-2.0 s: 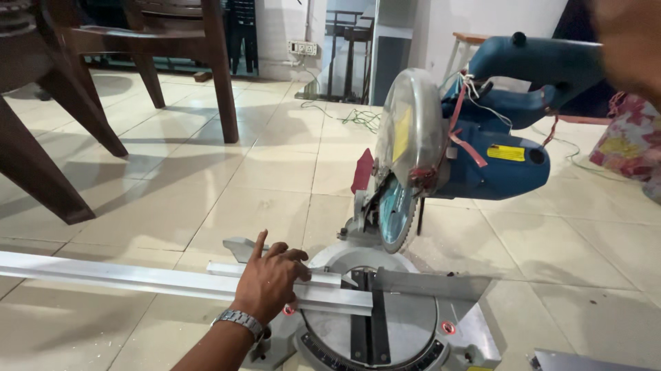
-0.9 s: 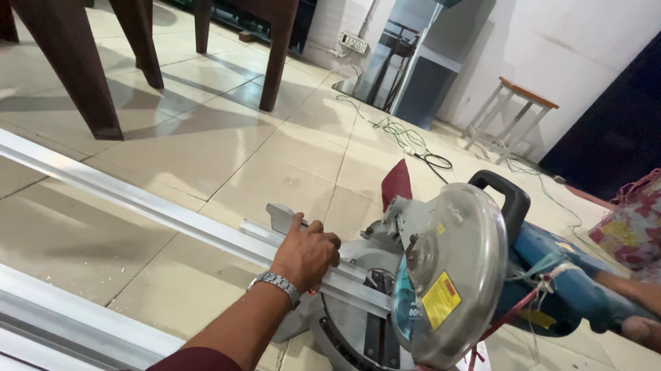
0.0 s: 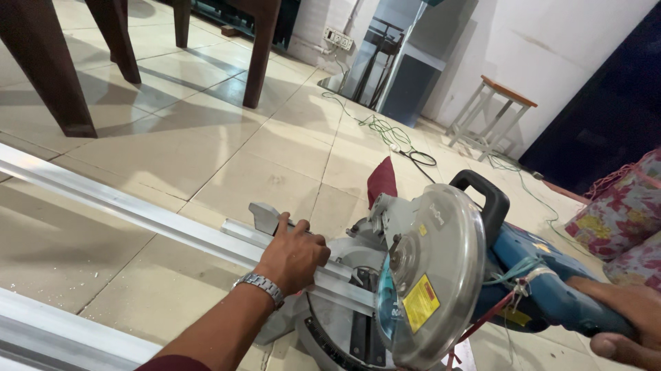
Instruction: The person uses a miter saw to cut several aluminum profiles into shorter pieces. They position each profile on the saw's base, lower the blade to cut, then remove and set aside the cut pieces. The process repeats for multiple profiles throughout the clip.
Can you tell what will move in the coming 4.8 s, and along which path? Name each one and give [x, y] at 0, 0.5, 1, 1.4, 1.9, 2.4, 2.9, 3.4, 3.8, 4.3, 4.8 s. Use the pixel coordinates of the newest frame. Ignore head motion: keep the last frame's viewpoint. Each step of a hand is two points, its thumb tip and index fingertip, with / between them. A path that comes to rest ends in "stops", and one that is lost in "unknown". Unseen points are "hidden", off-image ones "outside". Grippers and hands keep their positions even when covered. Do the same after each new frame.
long grooved aluminum profile: [167, 224] [180, 226] [168, 221] [168, 221] [166, 221] [160, 217] [156, 215] stops
right hand: [589, 330]/[567, 301] [582, 286]/[585, 287] [573, 313]/[577, 305] [568, 319]/[575, 312] [567, 324]/[567, 314] [562, 335]/[559, 314] [558, 342]/[553, 319] [562, 340]/[557, 316] [578, 319]/[570, 300] [574, 319]/[568, 307] [568, 333]/[560, 310]

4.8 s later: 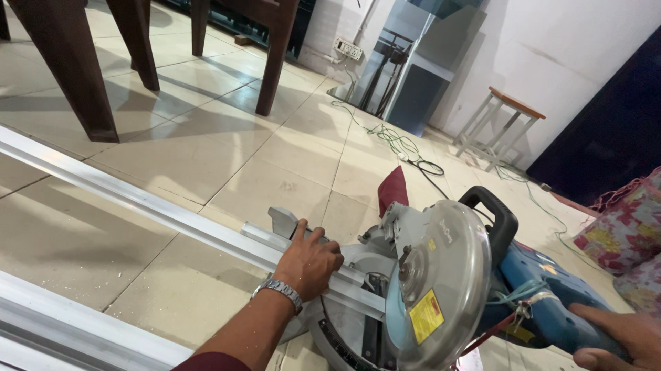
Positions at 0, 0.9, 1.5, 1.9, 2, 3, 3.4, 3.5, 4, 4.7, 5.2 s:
blue miter saw head: [474, 289] [478, 284] [533, 222] [540, 202] [528, 195] [525, 201] stops
long grooved aluminum profile: [176, 217] [174, 218] [195, 220] [199, 223] [197, 224] [189, 230] [204, 232] [209, 234] [197, 250] [202, 315] [216, 324]
left hand: [326, 288]/[335, 270] [326, 283]/[332, 270] [324, 290]/[335, 272] [325, 290]/[335, 271] [325, 289]/[335, 270] [312, 297]/[333, 273] [318, 311]/[326, 284] [321, 317]/[329, 283] [324, 334]/[326, 310] outside outside
right hand: [578, 346]/[569, 323] [591, 343]/[573, 312] [613, 180]/[633, 175] [639, 201]/[642, 180] [635, 216]/[625, 195] outside outside outside outside outside outside

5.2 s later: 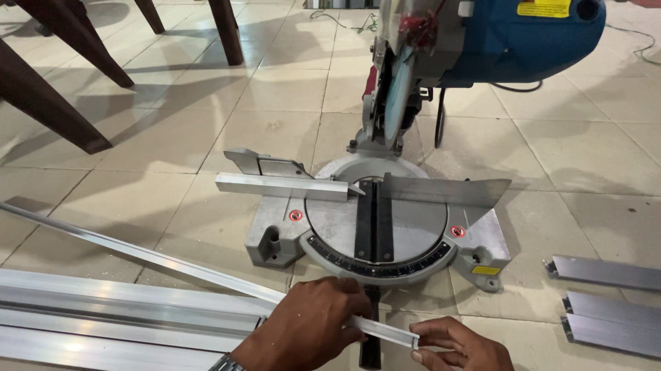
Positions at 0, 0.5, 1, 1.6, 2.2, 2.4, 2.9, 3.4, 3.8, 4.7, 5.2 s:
long grooved aluminum profile: [191, 270] [186, 275] [191, 267] [203, 255] [209, 253] [214, 255] [235, 253] [219, 253] [229, 260] stops
left hand: [358, 336]/[364, 321] [361, 339]/[362, 329] [361, 351]/[364, 310] [347, 307]/[355, 271] [351, 300]/[359, 271] [346, 298]/[357, 268] [343, 293]/[353, 260] [335, 290]/[345, 265] [337, 290]/[344, 269] [336, 294]/[336, 275] [335, 286]/[338, 268]
right hand: [416, 348]/[417, 327] [408, 366]/[412, 327] [411, 353]/[413, 316] [441, 322]/[439, 295] [444, 321]/[442, 299] [445, 319]/[446, 294] [476, 309]/[480, 288] [459, 310]/[462, 284] [452, 314]/[456, 290] [448, 318]/[451, 291] [448, 313]/[448, 284]

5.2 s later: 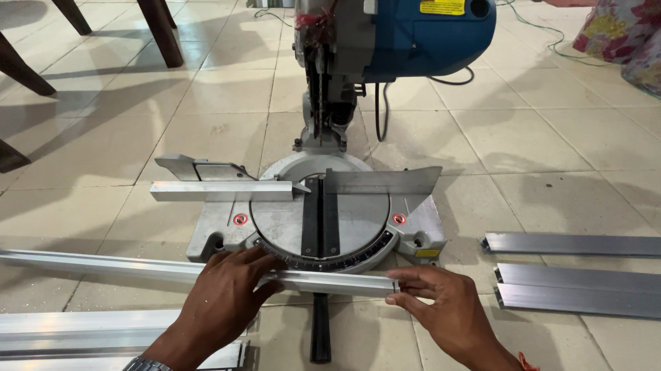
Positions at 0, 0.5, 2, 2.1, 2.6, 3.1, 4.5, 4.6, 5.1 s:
long grooved aluminum profile: [165, 270] [165, 268] [167, 261] [165, 261] [96, 277] [53, 297] [21, 306] stops
long flat aluminum profile: [587, 301] [587, 301] [587, 301] [587, 301] [587, 301] [587, 301] [648, 315] [652, 317] outside
left hand: [279, 286]/[283, 267] [279, 302]/[291, 257] [287, 279]/[280, 262] [288, 287]/[284, 264] [238, 308]/[243, 271] [152, 343]/[164, 284] [291, 304]/[295, 277] [292, 306]/[297, 279] [355, 326]/[356, 294]
right hand: [390, 297]/[389, 270] [391, 288]/[385, 274] [391, 295]/[382, 284] [391, 301]/[378, 278] [378, 324]/[365, 266] [382, 340]/[364, 301] [519, 305]/[498, 279] [514, 301]/[495, 280] [376, 341]/[371, 270]

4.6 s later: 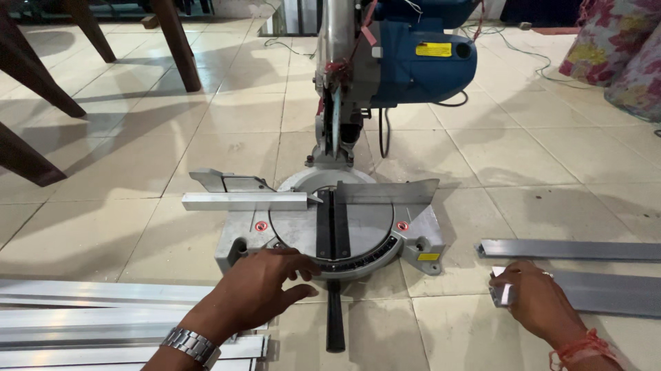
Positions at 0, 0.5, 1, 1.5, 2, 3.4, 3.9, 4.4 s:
long flat aluminum profile: [615, 300] [532, 303] [515, 300] [530, 302] [523, 297] [341, 258] [276, 236] [268, 241]
left hand: [314, 292]/[317, 271] [368, 304]/[367, 282] [344, 288]/[353, 293] [346, 305]/[353, 286] [338, 286]/[340, 276] [309, 278]/[312, 242] [228, 253]/[234, 223] [207, 259]/[209, 232]
right hand: [506, 298]/[489, 279] [384, 325]/[379, 264] [418, 329]/[410, 282] [439, 324]/[433, 290] [443, 314]/[431, 278] [405, 289]/[389, 242] [444, 263]/[427, 242] [440, 265]/[437, 243]

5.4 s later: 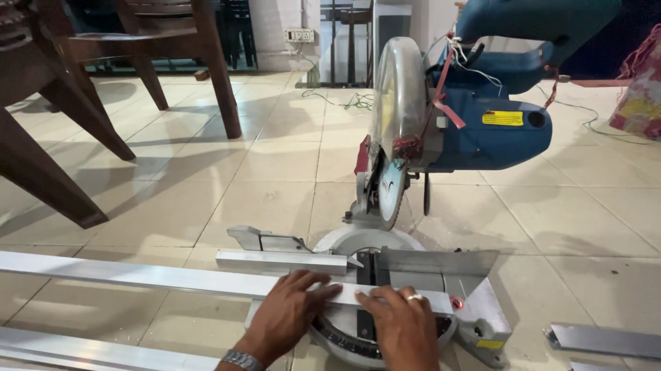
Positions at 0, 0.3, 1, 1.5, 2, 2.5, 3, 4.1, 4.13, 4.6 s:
long flat aluminum profile: [201, 280] [180, 281] [170, 275] [175, 266] [169, 272] stops
left hand: [320, 304]/[334, 285] [310, 301]/[325, 287] [294, 293]/[308, 282] [301, 288]/[310, 277] [299, 286]/[310, 276] [297, 288]/[309, 274] [295, 285]/[309, 273] [299, 279]/[313, 273] stops
right hand: [377, 311]/[359, 292] [405, 309]/[390, 291] [381, 300]/[368, 288] [361, 294]/[355, 282] [361, 291]/[355, 278] [361, 290]/[356, 273] [363, 295]/[384, 257] [363, 292]/[379, 279] stops

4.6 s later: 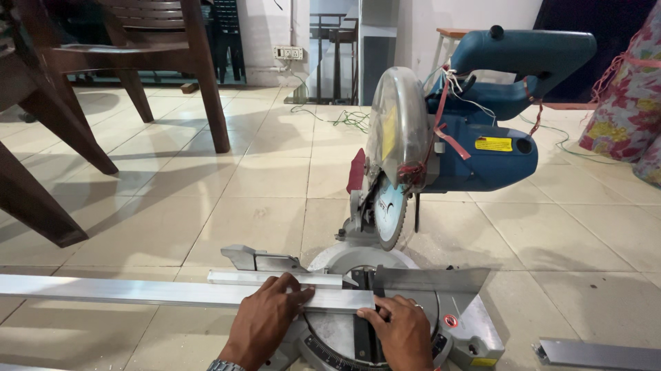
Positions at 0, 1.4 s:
right hand: [360, 313]/[377, 299] [502, 1]/[525, 4]

